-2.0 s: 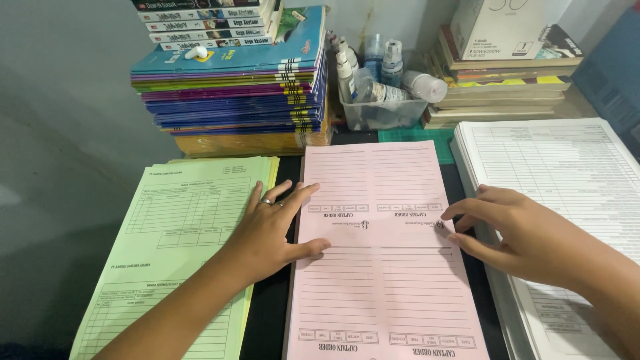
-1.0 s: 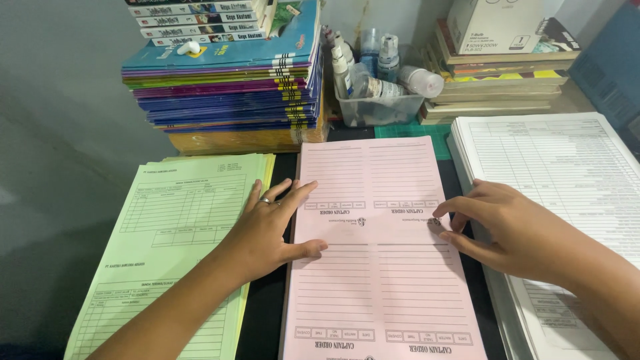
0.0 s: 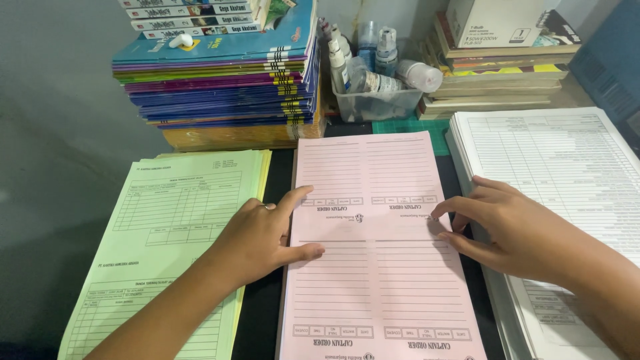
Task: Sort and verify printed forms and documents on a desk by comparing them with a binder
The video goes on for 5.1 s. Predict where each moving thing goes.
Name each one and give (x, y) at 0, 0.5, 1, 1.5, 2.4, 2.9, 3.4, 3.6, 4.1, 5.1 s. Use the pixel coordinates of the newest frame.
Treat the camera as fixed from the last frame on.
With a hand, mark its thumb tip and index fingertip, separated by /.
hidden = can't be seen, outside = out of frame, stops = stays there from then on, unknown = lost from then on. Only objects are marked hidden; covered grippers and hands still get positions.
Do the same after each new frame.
left hand: (322, 252)/(310, 192) (325, 260)/(320, 192) (323, 264)/(320, 193) (312, 328)/(335, 249) (313, 203)/(284, 140) (318, 215)/(291, 146) (441, 233)/(490, 127) (466, 213)/(538, 113) (454, 210)/(545, 118) outside
right hand: (446, 238)/(431, 223) (440, 250)/(428, 220) (439, 256)/(433, 222) (472, 325)/(431, 274) (445, 275)/(439, 178) (451, 282)/(447, 177) unknown

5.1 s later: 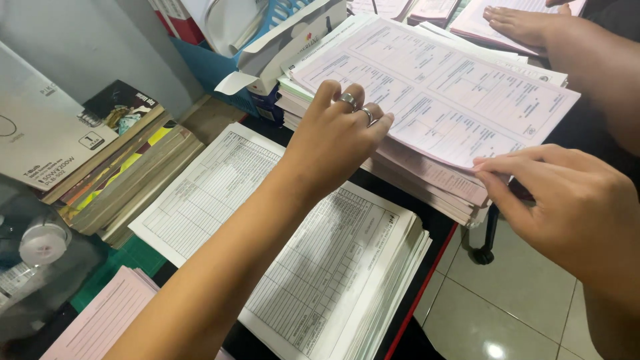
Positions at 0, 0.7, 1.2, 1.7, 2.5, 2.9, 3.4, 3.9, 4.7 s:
pale pink sheet with four blue-printed forms: (430, 88) (353, 196) (194, 298) outside outside outside outside outside outside
left hand: (365, 131)/(384, 114) (297, 147)/(305, 173) (163, 327)/(166, 322) outside outside outside outside outside outside

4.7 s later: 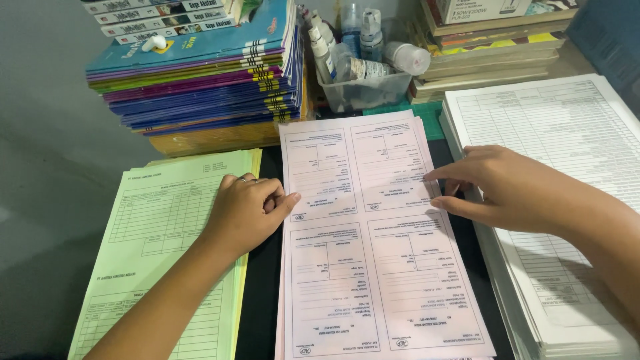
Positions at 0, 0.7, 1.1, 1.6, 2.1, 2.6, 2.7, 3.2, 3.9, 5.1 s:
left hand: (298, 199)/(272, 213) (298, 201)/(280, 195) (299, 202)/(282, 184) (296, 202)/(281, 195) (290, 188)/(287, 195) (284, 184)/(284, 190) (284, 184)/(289, 191) (297, 203)/(286, 184) (302, 208)/(288, 161) (304, 216)/(312, 180)
right hand: (438, 206)/(425, 186) (440, 205)/(425, 178) (441, 206)/(423, 180) (440, 207)/(424, 182) (441, 207)/(423, 180) (440, 208)/(423, 180) (441, 208)/(421, 177) (437, 209)/(419, 165) (436, 209)/(419, 165) (427, 222)/(408, 176)

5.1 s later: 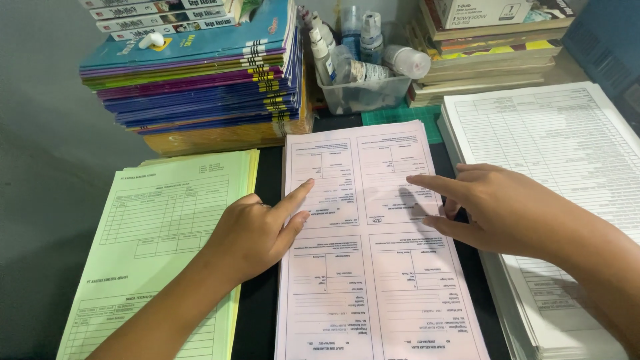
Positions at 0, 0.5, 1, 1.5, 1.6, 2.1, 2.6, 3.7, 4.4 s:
left hand: (303, 219)/(311, 182) (293, 210)/(295, 182) (295, 214)/(304, 185) (290, 196)/(282, 172) (293, 199)/(284, 171) (295, 203)/(284, 170) (301, 225)/(261, 253) (300, 206)/(284, 161) (306, 215)/(282, 166)
right hand: (426, 226)/(407, 179) (432, 220)/(414, 156) (427, 221)/(413, 161) (434, 207)/(428, 125) (432, 209)/(428, 123) (429, 214)/(417, 137) (424, 236)/(405, 162) (426, 215)/(415, 144) (426, 219)/(412, 152)

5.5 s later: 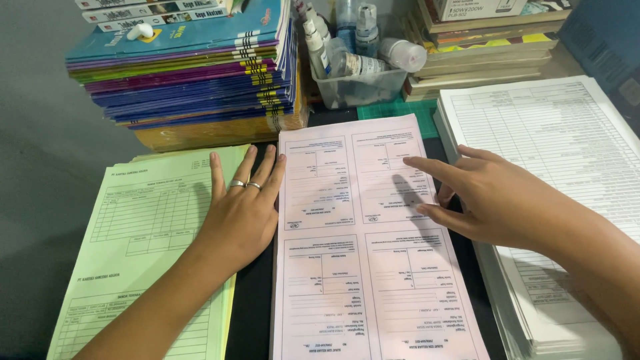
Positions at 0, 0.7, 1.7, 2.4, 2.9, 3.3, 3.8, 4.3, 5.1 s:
left hand: (270, 205)/(284, 157) (276, 200)/(277, 169) (281, 192)/(277, 158) (286, 201)/(280, 163) (278, 196)/(277, 162) (275, 200)/(278, 163) (270, 196)/(279, 163) (271, 198)/(279, 165) (271, 197)/(281, 159)
right hand: (418, 218)/(403, 159) (421, 212)/(410, 153) (414, 214)/(414, 154) (413, 200)/(415, 147) (415, 201)/(419, 142) (417, 210)/(423, 151) (419, 236)/(421, 154) (419, 250)/(421, 151) (419, 254)/(423, 152)

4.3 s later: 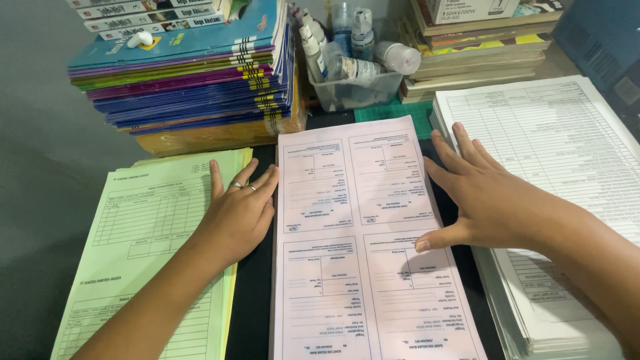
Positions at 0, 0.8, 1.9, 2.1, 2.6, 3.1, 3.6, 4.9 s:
left hand: (270, 201)/(278, 168) (270, 200)/(279, 162) (274, 206)/(275, 171) (274, 204)/(279, 174) (274, 205)/(284, 176) (273, 204)/(282, 176) (273, 203)/(283, 174) (288, 201)/(291, 165)
right hand: (417, 251)/(418, 153) (417, 254)/(419, 154) (416, 240)/(418, 164) (418, 254)/(414, 163) (423, 265)/(415, 166) (426, 270)/(416, 166) (431, 280)/(418, 172) (416, 232)/(404, 164)

